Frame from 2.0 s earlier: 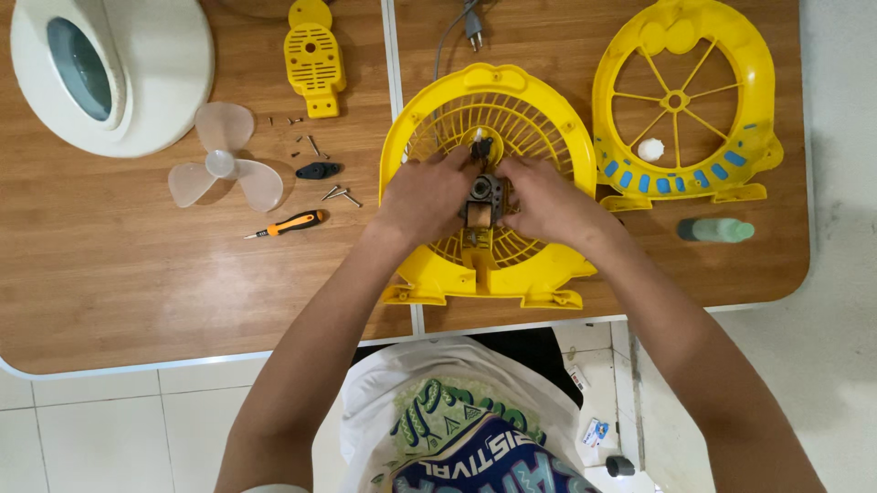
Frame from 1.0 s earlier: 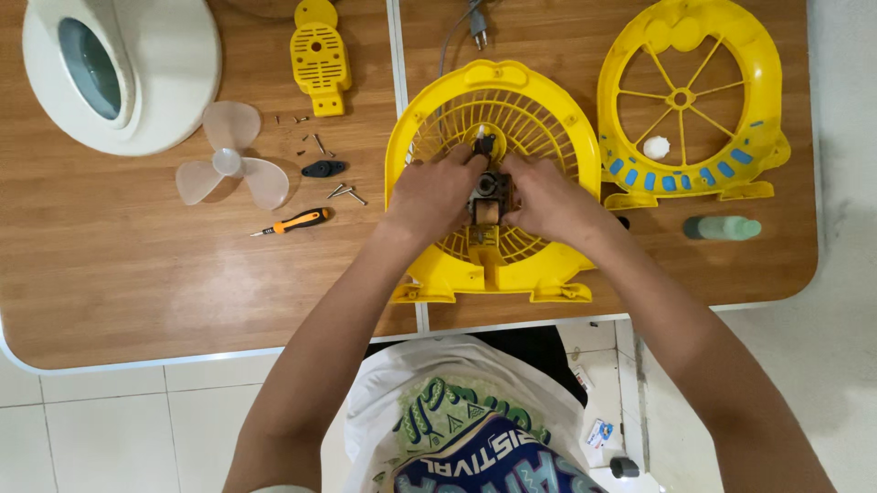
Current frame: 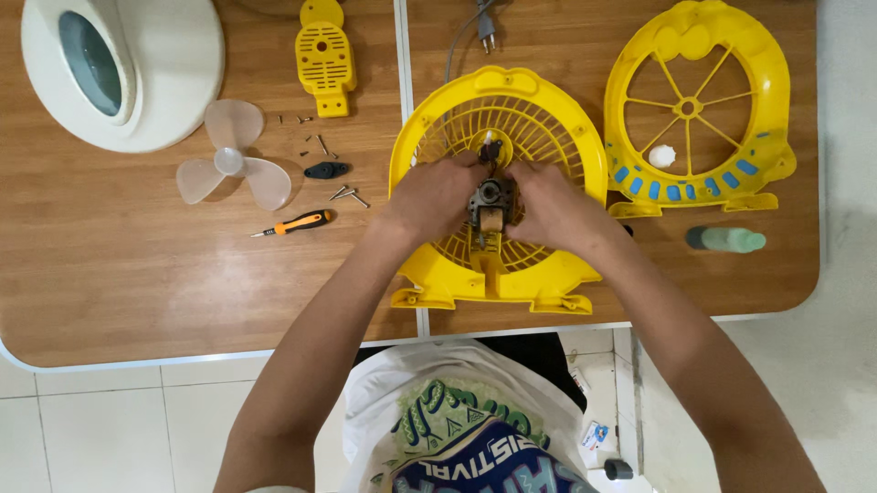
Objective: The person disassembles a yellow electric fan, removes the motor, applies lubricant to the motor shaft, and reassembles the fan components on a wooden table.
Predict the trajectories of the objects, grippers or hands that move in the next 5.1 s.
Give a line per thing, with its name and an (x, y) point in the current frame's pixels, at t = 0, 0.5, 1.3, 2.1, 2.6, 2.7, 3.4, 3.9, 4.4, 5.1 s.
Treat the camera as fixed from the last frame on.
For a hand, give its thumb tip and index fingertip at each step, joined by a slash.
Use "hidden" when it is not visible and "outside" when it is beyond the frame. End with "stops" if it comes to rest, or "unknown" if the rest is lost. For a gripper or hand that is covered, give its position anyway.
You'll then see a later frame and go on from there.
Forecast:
left hand: (461, 215)/(484, 176) (461, 201)/(477, 173) (471, 217)/(477, 176) (473, 222)/(477, 174) (466, 216)/(476, 176) (479, 216)/(476, 176) (475, 185)/(489, 161) (464, 188)/(475, 168) (457, 170)/(472, 148) (463, 147)/(466, 133)
right hand: (508, 227)/(511, 174) (511, 227)/(510, 175) (511, 224)/(515, 178) (511, 227)/(512, 178) (504, 222)/(507, 177) (505, 224)/(507, 180) (509, 215)/(506, 178) (514, 197)/(510, 178) (500, 194)/(496, 187) (502, 199)/(501, 178)

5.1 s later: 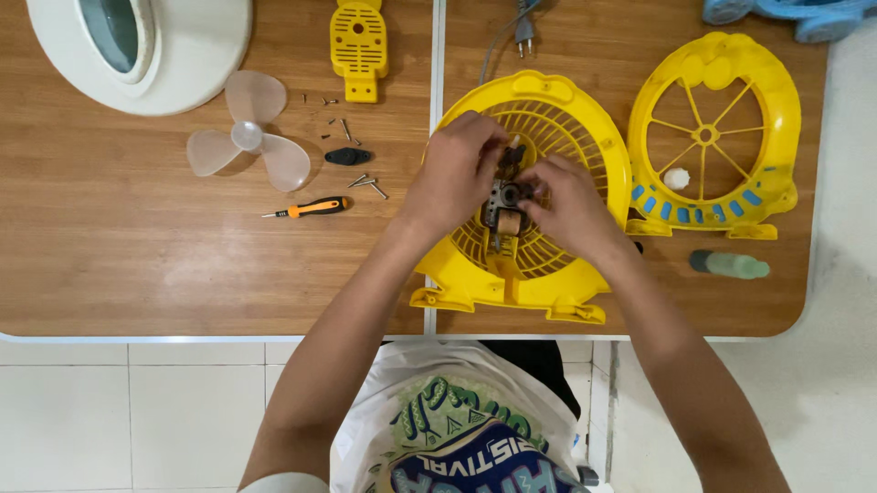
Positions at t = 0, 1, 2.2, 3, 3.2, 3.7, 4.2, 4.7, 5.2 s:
left hand: (495, 151)/(501, 137) (489, 189)/(498, 177) (500, 199)/(496, 184) (496, 195)/(495, 183) (488, 204)/(494, 188) (486, 194)/(506, 184) (481, 192)/(494, 187) (490, 182)/(509, 164) (368, 152)/(376, 127)

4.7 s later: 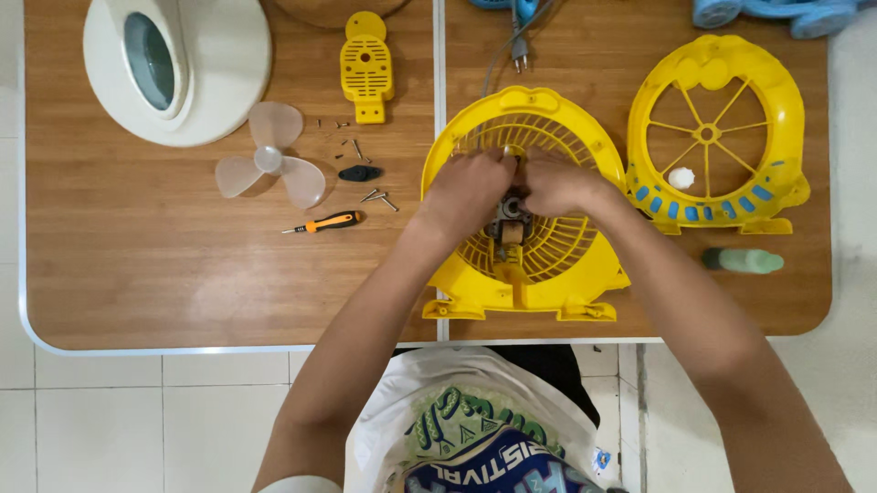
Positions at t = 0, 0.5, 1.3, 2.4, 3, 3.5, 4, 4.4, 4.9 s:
black oval motor bracket: (359, 173) (358, 172) (357, 172) (513, 211) (515, 215) (509, 211) (510, 204) (507, 205) (506, 198)
left hand: (487, 188)/(503, 170) (370, 165)/(376, 141) (346, 189)/(356, 164) (513, 232)/(524, 206) (514, 233)/(523, 208) (512, 232)/(516, 203) (496, 217)/(510, 196) (491, 210)/(510, 192) (487, 206)/(499, 186)
right hand: (531, 205)/(511, 189) (517, 202)/(507, 190) (517, 201)/(511, 188) (512, 198)/(501, 193) (513, 200)/(507, 192) (518, 199)/(507, 191) (516, 187)/(519, 204) (523, 204)/(510, 198) (516, 215)/(511, 198)

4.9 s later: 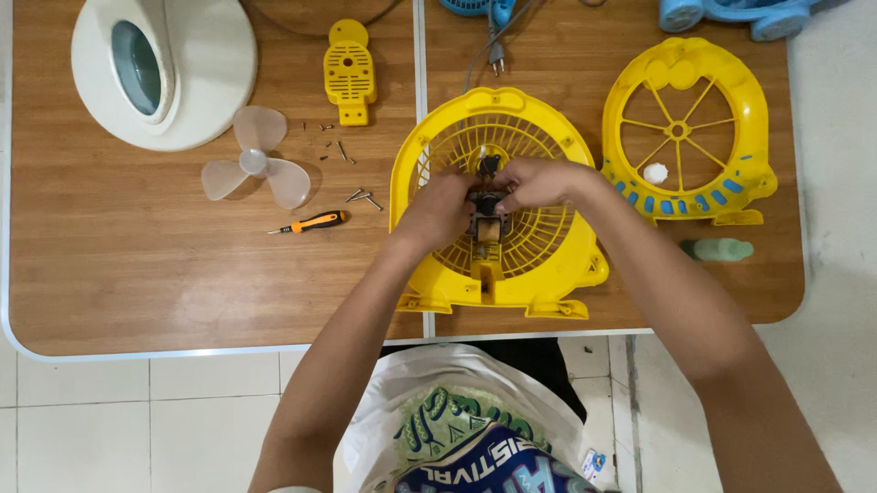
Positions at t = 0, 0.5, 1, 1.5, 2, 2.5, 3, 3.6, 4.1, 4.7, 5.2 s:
small metal fan motor with copper coil: (488, 219) (487, 214) (487, 207) (487, 204) (489, 202) (488, 203) (486, 204) (486, 203) (486, 203) (484, 199) (491, 196)
yellow rear fan housing with grille: (492, 203) (493, 199) (493, 190) (501, 189) (502, 186) (502, 186) (494, 187) stops
black oval motor bracket: (486, 200) (487, 196) (488, 189) (488, 186) (491, 187) (490, 187) (489, 187) (486, 187) (486, 186) (484, 183) (490, 179)
long silver screw: (354, 194) (354, 194) (354, 194) (354, 194) (345, 175) (336, 154) (466, 183) stops
left hand: (467, 206)/(478, 187) (464, 205)/(477, 186) (459, 201)/(469, 184) (419, 175)/(420, 156) (356, 195)/(350, 188) (354, 185)/(345, 180) (466, 190)/(467, 178) (458, 200)/(464, 193) (463, 196)/(469, 186) (439, 173)/(441, 161) (326, 217)/(337, 195)
right hand: (496, 215)/(491, 199) (496, 208)/(494, 202) (498, 195)/(491, 191) (498, 197)/(490, 188) (500, 197)/(494, 180) (497, 195)/(496, 173) (498, 198)/(488, 180) (494, 198)/(490, 181) (493, 197)/(487, 179) (491, 192)/(488, 174) (501, 188)/(493, 174)

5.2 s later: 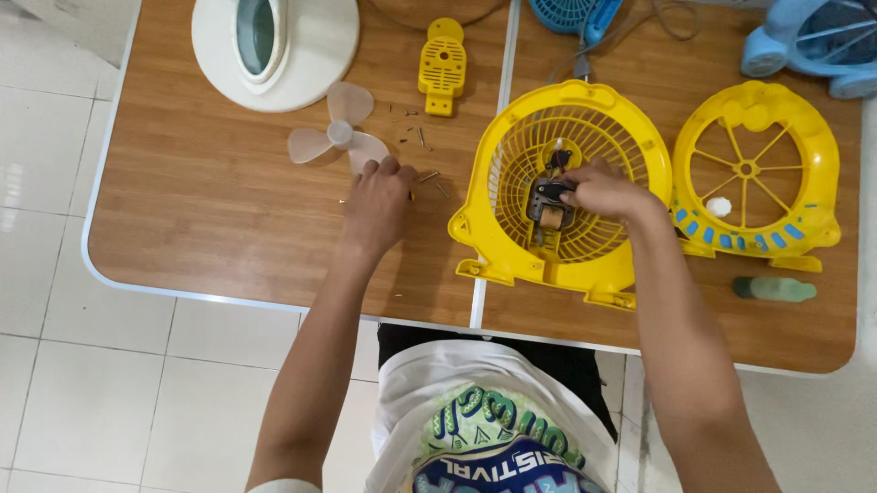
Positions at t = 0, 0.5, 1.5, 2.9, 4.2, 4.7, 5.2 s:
orange and black screwdriver: (384, 199) (385, 190) (551, 157) (573, 163) (567, 180) stops
left hand: (401, 196)/(415, 177) (385, 198)/(398, 177) (556, 175)/(558, 145) (560, 180)/(590, 161) (580, 191)/(580, 157) (577, 183)/(580, 161) (580, 184)/(578, 161)
right hand: (565, 199)/(558, 185) (564, 201)/(560, 186) (555, 201)/(549, 188) (551, 197)/(542, 180) (547, 197)/(545, 187) (553, 195)/(543, 185) (554, 193)/(546, 187)

